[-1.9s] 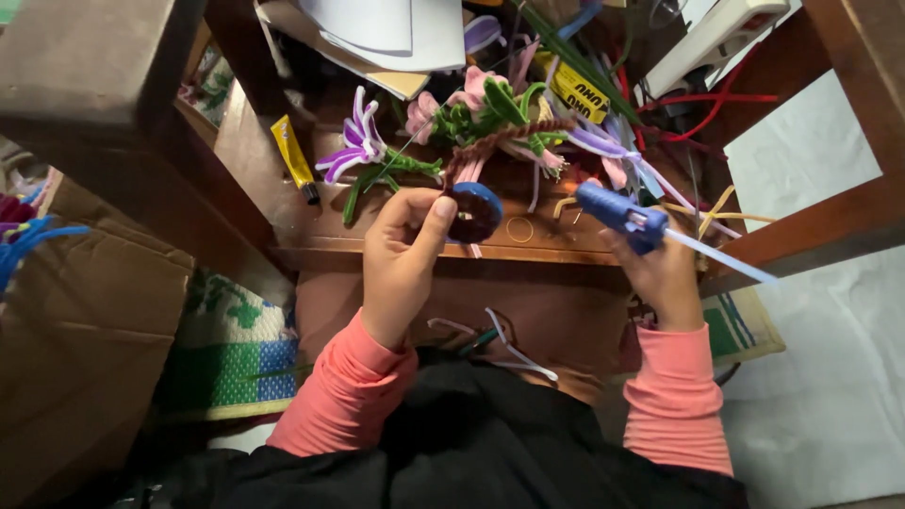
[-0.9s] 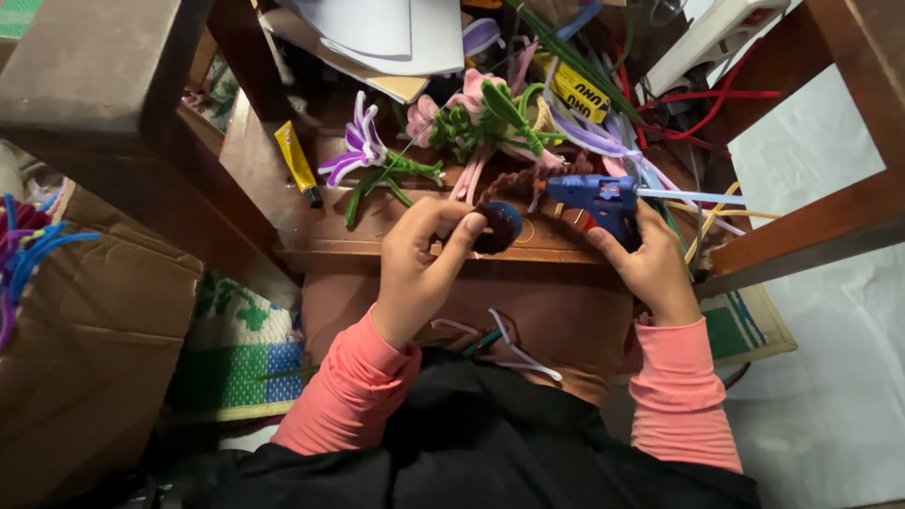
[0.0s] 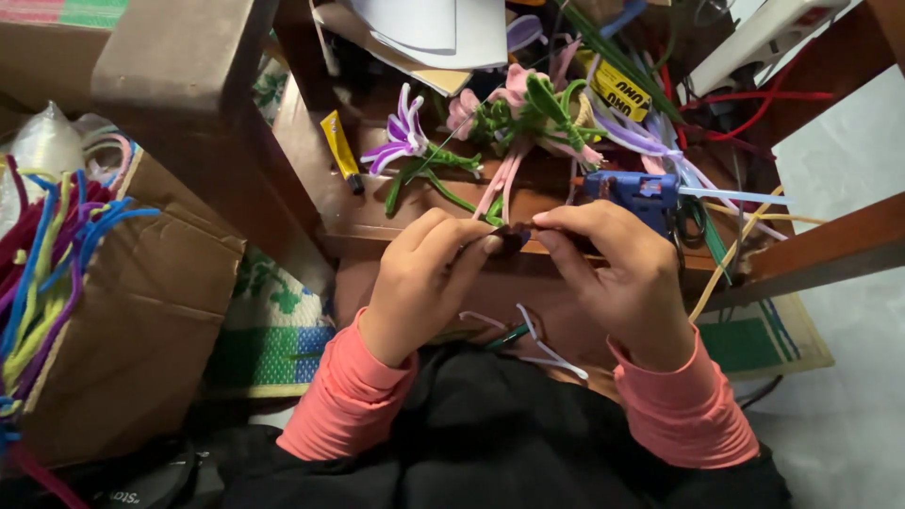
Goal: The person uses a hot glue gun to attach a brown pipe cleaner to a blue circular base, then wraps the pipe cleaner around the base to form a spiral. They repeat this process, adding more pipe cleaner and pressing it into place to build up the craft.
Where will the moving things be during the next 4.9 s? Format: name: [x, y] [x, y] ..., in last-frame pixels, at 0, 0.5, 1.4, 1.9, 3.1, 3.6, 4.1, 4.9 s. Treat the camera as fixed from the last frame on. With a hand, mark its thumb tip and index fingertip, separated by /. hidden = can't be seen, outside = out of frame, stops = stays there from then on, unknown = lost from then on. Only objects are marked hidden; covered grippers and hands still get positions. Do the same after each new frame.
blue disc with coiled brown pipe cleaner: [512, 238] [538, 245] [557, 245] [561, 248] [559, 240] [563, 235] [571, 262] [586, 255]
left hand: [489, 241]/[487, 233] [519, 242]/[520, 233] [539, 248]/[539, 236] [547, 243]/[549, 236] [540, 239]/[537, 225] [558, 252]/[520, 187] [578, 261]/[581, 242] [580, 250]/[581, 234]
right hand: [541, 233]/[543, 226] [563, 245]/[568, 239] [578, 249]/[588, 242] [576, 247]/[586, 238] [588, 255]/[591, 243] [585, 248]/[598, 238] [580, 268]/[581, 261] [606, 256]/[616, 254]

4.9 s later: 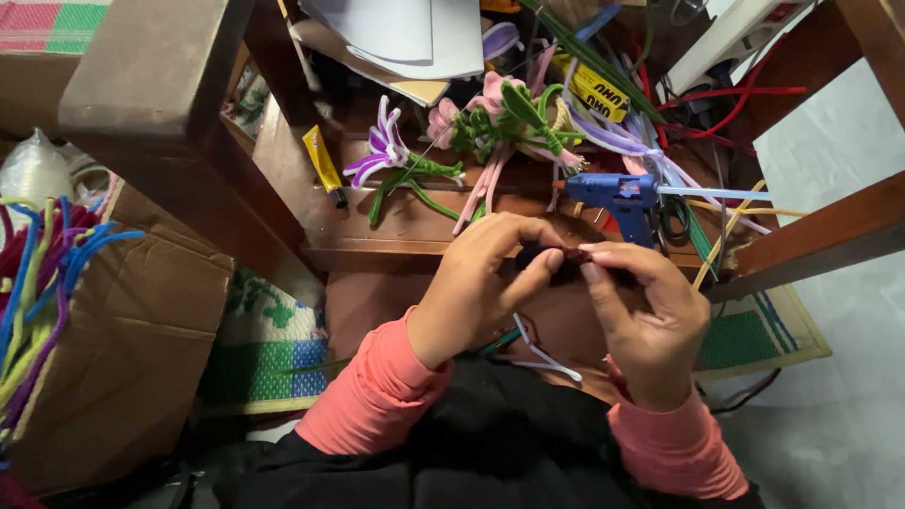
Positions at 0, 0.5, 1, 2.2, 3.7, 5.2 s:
blue hot glue gun: [618, 194] [618, 194] [618, 194] [618, 194] [618, 194] [643, 274]
blue disc with coiled brown pipe cleaner: [564, 262] [562, 257] [558, 255] [553, 241] [523, 247] [539, 246]
left hand: [558, 258]/[558, 242] [550, 251]/[549, 237] [553, 248]/[549, 236] [556, 238]/[553, 224] [510, 230]/[513, 234] [527, 235]/[526, 228]
right hand: [584, 262]/[593, 260] [580, 264]/[591, 253] [573, 258]/[579, 247] [570, 242]/[573, 239] [677, 220]/[696, 165] [606, 287]/[659, 262]

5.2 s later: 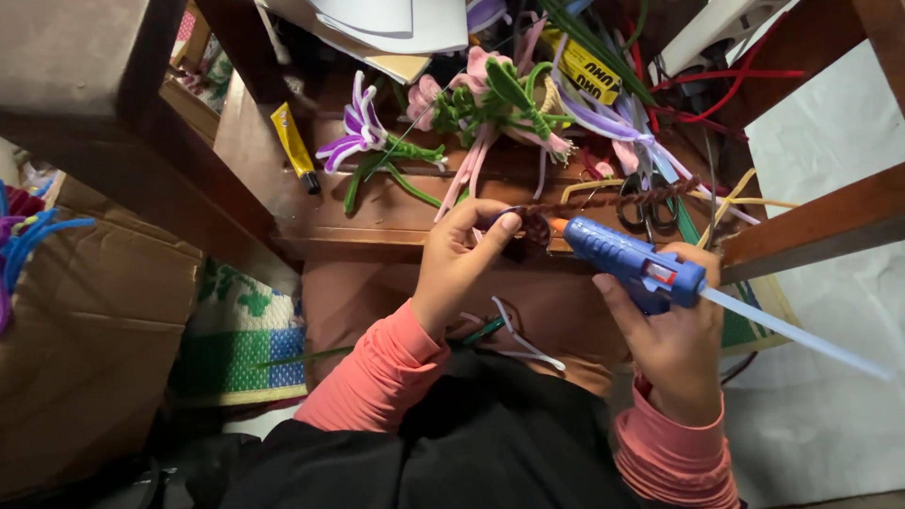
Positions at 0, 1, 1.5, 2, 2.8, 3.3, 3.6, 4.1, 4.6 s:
blue hot glue gun: [636, 263] [632, 268] [634, 270] [632, 277] [626, 285] [618, 291] [613, 294] [651, 262] [571, 176]
blue disc with coiled brown pipe cleaner: [529, 233] [529, 238] [529, 235] [521, 228] [520, 221] [521, 217] [521, 216] [495, 199] [488, 208]
left hand: [517, 221]/[516, 214] [516, 225]/[517, 219] [513, 217]/[516, 213] [508, 207]/[511, 203] [496, 197]/[502, 194] [500, 192]/[506, 191] [499, 196]/[509, 198] [471, 176]/[483, 180] [469, 190]/[475, 189]
right hand: [597, 276]/[652, 250] [615, 271]/[663, 253] [607, 279]/[656, 260] [607, 278]/[660, 264] [605, 288]/[653, 281] [603, 292]/[639, 285] [595, 306]/[645, 290] [617, 263]/[667, 246] [543, 195]/[577, 174]

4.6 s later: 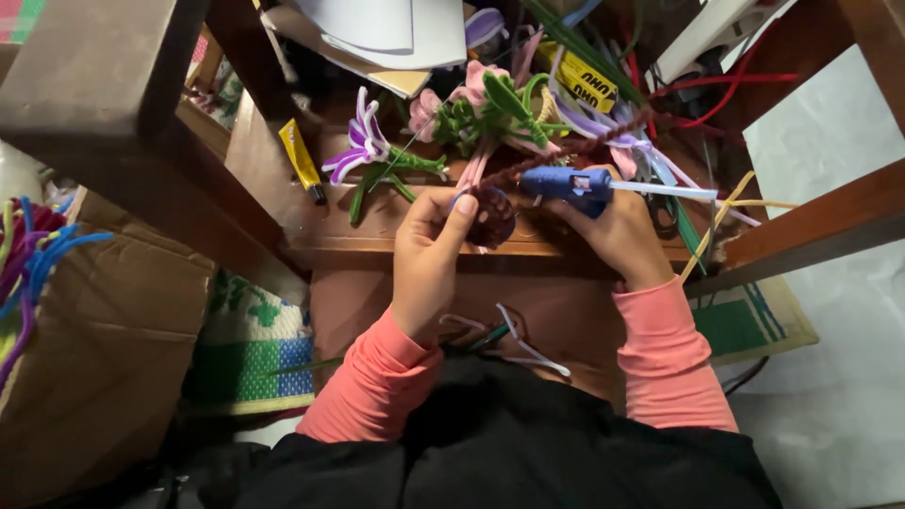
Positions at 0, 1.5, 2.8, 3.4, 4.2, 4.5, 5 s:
blue disc with coiled brown pipe cleaner: [489, 218] [530, 250] [544, 256] [548, 270] [547, 265] [559, 264] [557, 271]
left hand: [470, 200]/[476, 200] [513, 242]/[514, 237] [533, 252]/[536, 240] [547, 261]/[549, 243] [552, 271]/[552, 220] [539, 274]/[555, 245] [563, 273]/[575, 209]
right hand: [544, 204]/[577, 183] [564, 251]/[562, 246] [557, 257]/[562, 254] [553, 260]/[553, 257] [566, 257]/[568, 255] [585, 253]/[589, 250] [578, 259]/[580, 255]

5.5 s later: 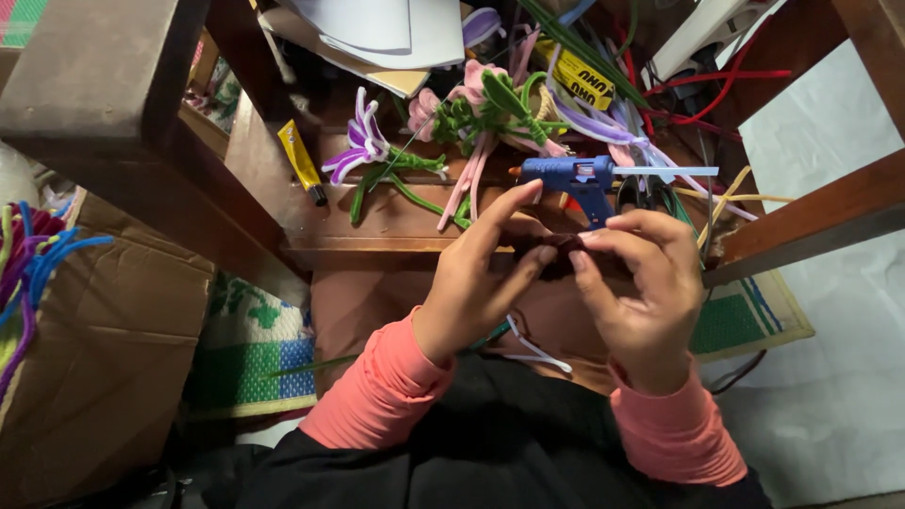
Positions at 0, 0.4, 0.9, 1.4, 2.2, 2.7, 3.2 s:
blue disc with coiled brown pipe cleaner: [560, 254] [565, 257] [569, 252] [565, 246] [572, 268] [576, 259] [580, 248]
left hand: [551, 250]/[537, 183] [556, 258]/[531, 197] [554, 257]/[519, 202] [553, 261]/[520, 205] [567, 275]/[572, 248] [562, 262]/[566, 245] [521, 242]/[524, 216]
right hand: [575, 247]/[592, 238] [578, 257]/[594, 252] [590, 260]/[596, 239] [599, 249]/[606, 248] [576, 262]/[591, 262] [599, 252]/[607, 251] [604, 244]/[616, 229]

